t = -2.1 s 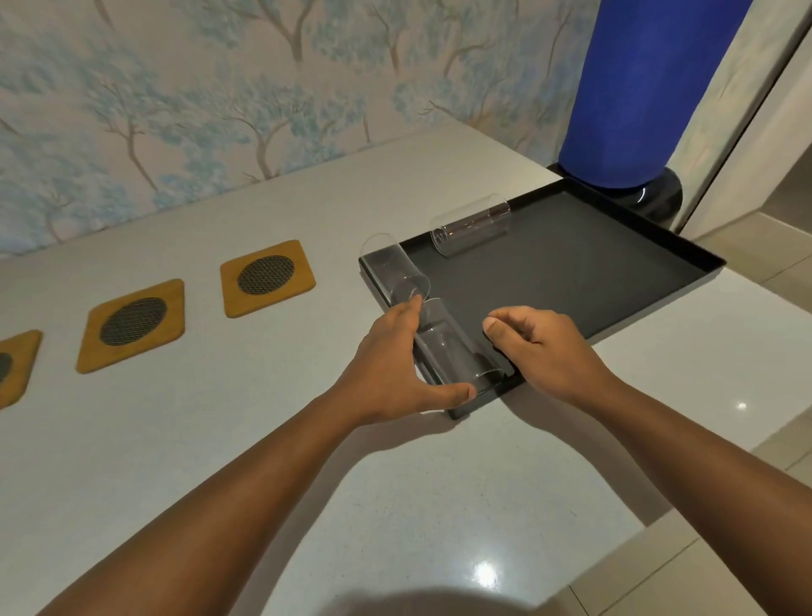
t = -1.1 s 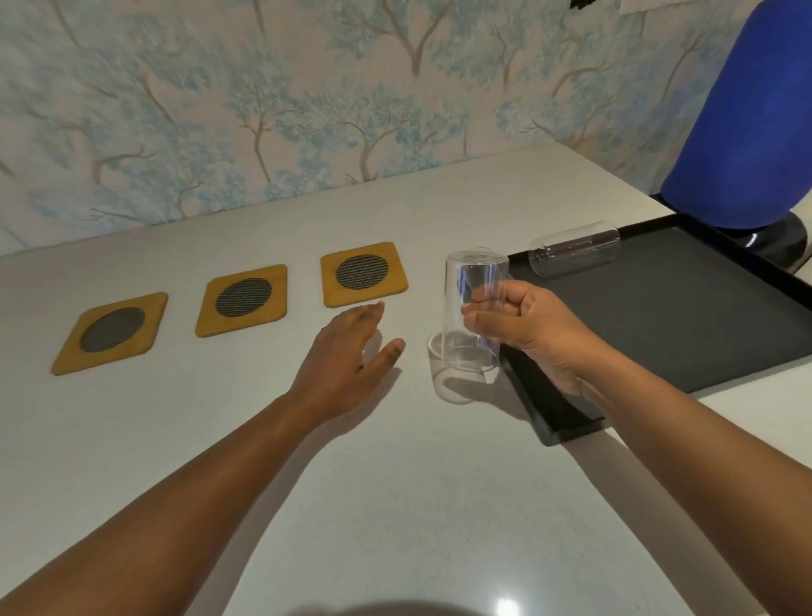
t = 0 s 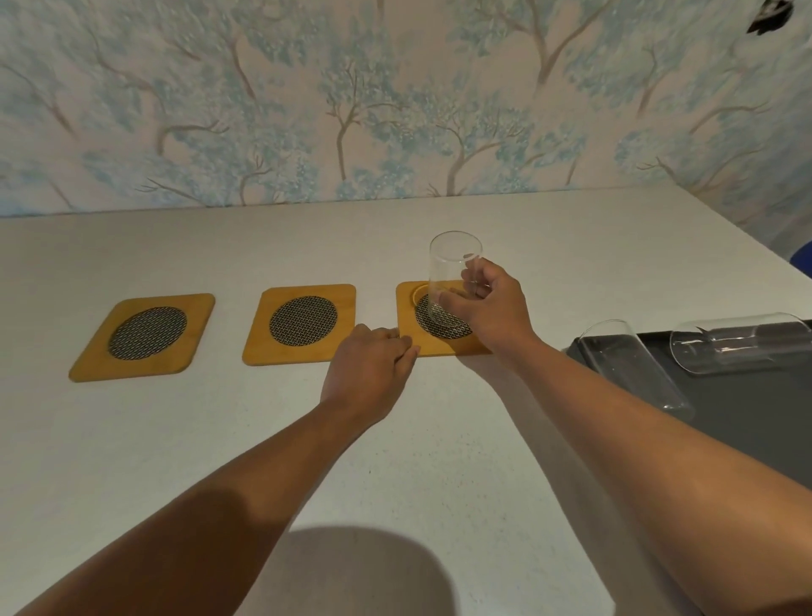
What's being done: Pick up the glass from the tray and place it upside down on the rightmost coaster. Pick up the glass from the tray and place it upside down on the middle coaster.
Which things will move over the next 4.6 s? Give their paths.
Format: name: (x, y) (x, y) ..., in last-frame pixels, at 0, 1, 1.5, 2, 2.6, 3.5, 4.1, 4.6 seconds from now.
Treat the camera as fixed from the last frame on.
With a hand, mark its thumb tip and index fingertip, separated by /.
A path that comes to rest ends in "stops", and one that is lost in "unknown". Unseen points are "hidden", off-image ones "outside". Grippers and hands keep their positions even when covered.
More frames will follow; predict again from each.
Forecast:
clear drinking glass: (636, 371) (636, 371) (636, 371) (636, 371) (636, 371) (636, 371) (640, 379) (714, 373)
left hand: (411, 348)/(408, 344) (412, 347)/(407, 343) (413, 347)/(408, 341) (413, 346)/(407, 342) (413, 346)/(407, 339) (497, 381)/(491, 364) (640, 432)/(598, 374) (644, 434)/(597, 375)
right hand: (434, 296)/(465, 261) (435, 307)/(467, 265) (433, 307)/(467, 267) (434, 306)/(468, 268) (433, 308)/(467, 270) (624, 351)/(658, 304) (645, 421)/(664, 420) (718, 371)/(781, 316)

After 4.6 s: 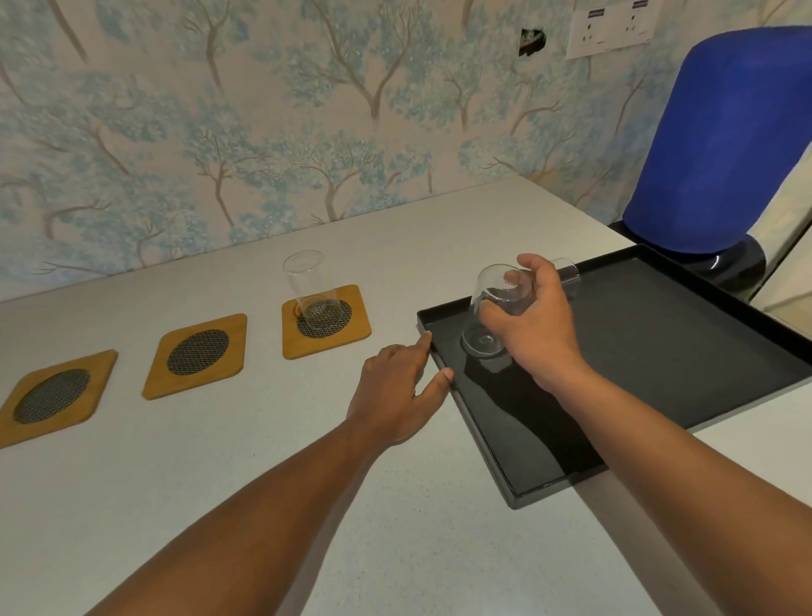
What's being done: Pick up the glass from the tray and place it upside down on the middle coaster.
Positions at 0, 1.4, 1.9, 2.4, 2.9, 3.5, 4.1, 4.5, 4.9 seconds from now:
clear drinking glass: (495, 310) (174, 321) (177, 322) (185, 322) (187, 322) (187, 323) (186, 323) (178, 324) (179, 326)
left hand: (450, 366)/(429, 334) (138, 397)/(142, 381) (149, 392)/(152, 382) (149, 391)/(153, 381) (151, 391)/(153, 381) (150, 392)/(153, 382) (151, 392)/(153, 381) (150, 393)/(151, 378) (175, 405)/(177, 399)
right hand: (478, 306)/(513, 258) (149, 317)/(190, 274) (148, 319)/(185, 278) (174, 361)/(209, 302) (177, 358)/(207, 314) (174, 360)/(206, 319) (173, 360)/(205, 322) (166, 360)/(210, 310) (207, 351)/(238, 313)

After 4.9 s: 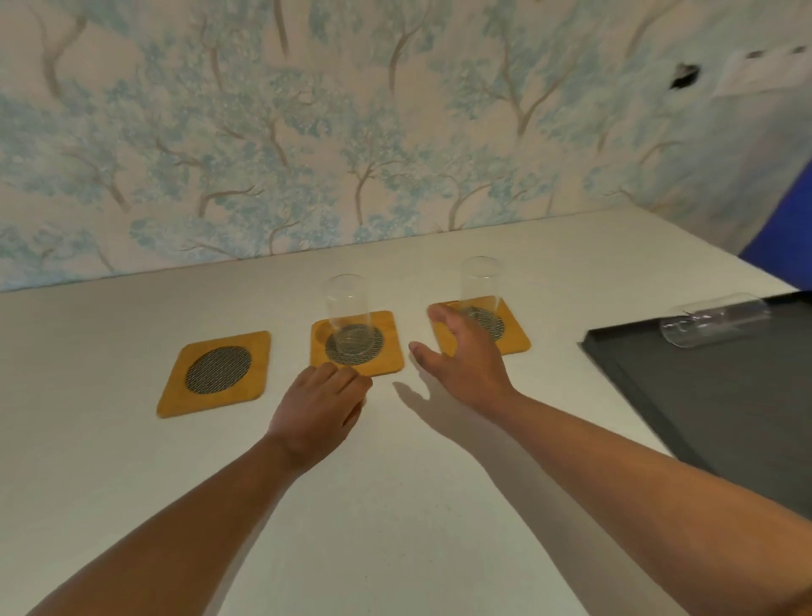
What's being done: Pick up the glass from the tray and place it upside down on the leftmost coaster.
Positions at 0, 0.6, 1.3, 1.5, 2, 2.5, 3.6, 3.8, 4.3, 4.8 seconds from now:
clear drinking glass: (714, 320) (714, 320) (689, 329) (691, 328) (531, 336) (282, 360) (228, 338) stops
left hand: (359, 394)/(359, 388) (648, 370)/(609, 339) (652, 373)/(610, 336) (658, 370)/(613, 335) (478, 384)/(468, 360) (190, 450)/(180, 424) (174, 409)/(179, 404) stops
right hand: (413, 344)/(429, 310) (701, 346)/(697, 310) (737, 329)/(698, 302) (738, 340)/(702, 304) (574, 364)/(545, 316) (255, 408)/(266, 340) (195, 371)/(229, 313) (205, 379)/(236, 320) (205, 377)/(237, 325) (204, 377)/(235, 328)

